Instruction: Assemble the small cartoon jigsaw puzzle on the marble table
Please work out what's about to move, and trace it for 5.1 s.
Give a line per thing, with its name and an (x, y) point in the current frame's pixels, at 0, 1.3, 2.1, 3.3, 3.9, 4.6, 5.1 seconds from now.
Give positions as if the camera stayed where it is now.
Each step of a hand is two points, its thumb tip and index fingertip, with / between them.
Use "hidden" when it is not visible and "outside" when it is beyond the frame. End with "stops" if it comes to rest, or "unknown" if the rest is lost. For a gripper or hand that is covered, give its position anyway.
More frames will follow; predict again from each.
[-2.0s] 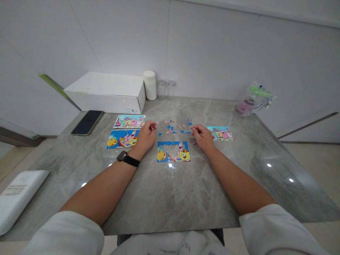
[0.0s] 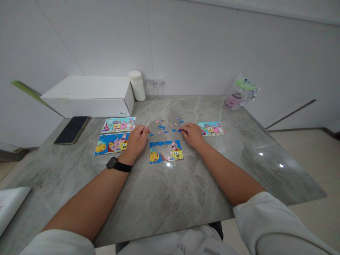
blue jigsaw edge piece: (180, 130) (179, 130) (176, 140) (176, 145) stops
left hand: (147, 127)/(149, 134) (164, 140)/(164, 145) (175, 160)/(178, 153) (176, 162)/(178, 157) stops
right hand: (182, 132)/(179, 130) (179, 131)/(178, 130) (178, 140)/(175, 140) (178, 145)/(175, 145) (178, 145)/(175, 144) (179, 143)/(176, 143) (182, 146)/(179, 141)

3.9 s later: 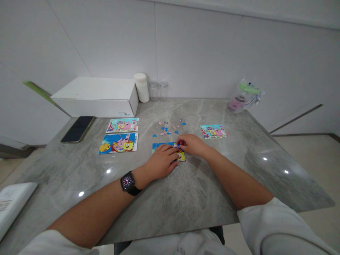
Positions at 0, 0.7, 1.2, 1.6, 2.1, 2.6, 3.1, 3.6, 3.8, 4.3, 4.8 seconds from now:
left hand: (179, 163)/(181, 159) (178, 164)/(181, 158) (177, 163)/(181, 158) (177, 162)/(181, 158) (164, 155)/(166, 137) (156, 166)/(156, 150) (155, 165)/(157, 151) (156, 166)/(157, 151) (156, 165)/(157, 150) (157, 165)/(158, 149) (154, 153)/(155, 144)
right hand: (180, 147)/(177, 145) (181, 145)/(179, 145) (185, 148)/(181, 143) (183, 150)/(180, 145) (186, 157)/(178, 145) (186, 161)/(179, 148) (185, 160)/(178, 149) (185, 160)/(178, 148) (185, 160)/(178, 148) (186, 160)/(177, 147) (188, 148)/(181, 139)

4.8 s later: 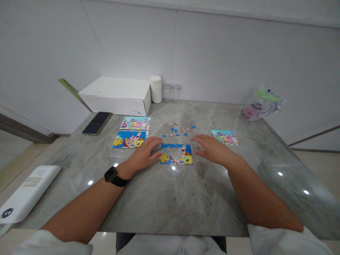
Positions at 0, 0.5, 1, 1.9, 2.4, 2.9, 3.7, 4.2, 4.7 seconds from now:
blue jigsaw piece: (185, 135) (185, 135) (185, 135) (185, 135) (185, 135) (191, 137) stops
left hand: (163, 153)/(164, 144) (157, 144)/(159, 142) (158, 145)/(160, 143) (157, 145)/(160, 144) (158, 144)/(160, 144) stops
right hand: (197, 151)/(190, 142) (204, 145)/(199, 143) (201, 149)/(198, 147) (200, 143)/(197, 144) (193, 137)/(187, 134) (193, 139)/(191, 136) (194, 135)/(193, 135) (195, 135)/(193, 134) (193, 137)/(191, 135)

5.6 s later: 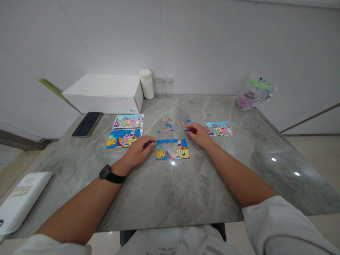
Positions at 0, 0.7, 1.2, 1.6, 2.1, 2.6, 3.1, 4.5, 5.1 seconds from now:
right hand: (189, 133)/(185, 129) (187, 132)/(185, 129) (187, 132)/(185, 130) (188, 132)/(185, 131) (187, 133)/(184, 132) (186, 133)/(184, 133) (186, 133)/(184, 133) (171, 120)/(172, 118) unknown

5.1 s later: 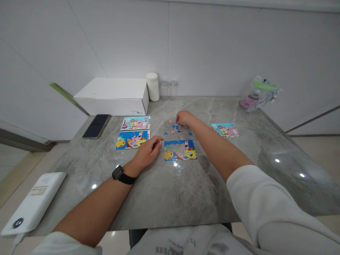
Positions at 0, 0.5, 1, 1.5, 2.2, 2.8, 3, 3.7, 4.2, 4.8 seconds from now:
pink patterned jigsaw piece: (180, 123) (184, 126) (183, 133) (180, 132) (178, 151) stops
left hand: (161, 144)/(164, 141) (162, 133)/(163, 132) (183, 133)/(180, 138) (180, 135)/(178, 139) (171, 151)/(167, 153) (178, 158)/(171, 157) stops

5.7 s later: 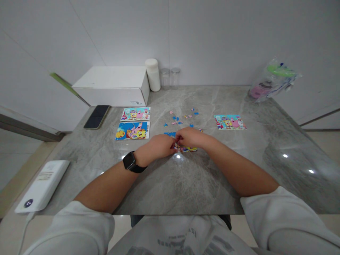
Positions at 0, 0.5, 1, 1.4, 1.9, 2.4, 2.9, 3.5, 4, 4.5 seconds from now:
pink patterned jigsaw piece: (176, 144) (179, 137) (177, 136) (174, 139) (174, 141) (176, 144) stops
left hand: (177, 150)/(173, 149) (177, 150)/(171, 150) (175, 148)/(171, 148) (168, 146)/(166, 144) (170, 150)/(167, 146) (171, 149)/(167, 148) (171, 149)/(168, 147) (171, 149)/(168, 147) (171, 149)/(167, 146) (164, 148)/(162, 144)
right hand: (180, 143)/(177, 143) (181, 139)/(178, 139) (180, 138)/(177, 138) (177, 139)/(174, 139) (176, 141)/(174, 140) (180, 147)/(179, 146) (181, 151)/(178, 150) (180, 150)/(178, 149) (181, 143)/(180, 144) (189, 150)/(187, 146)

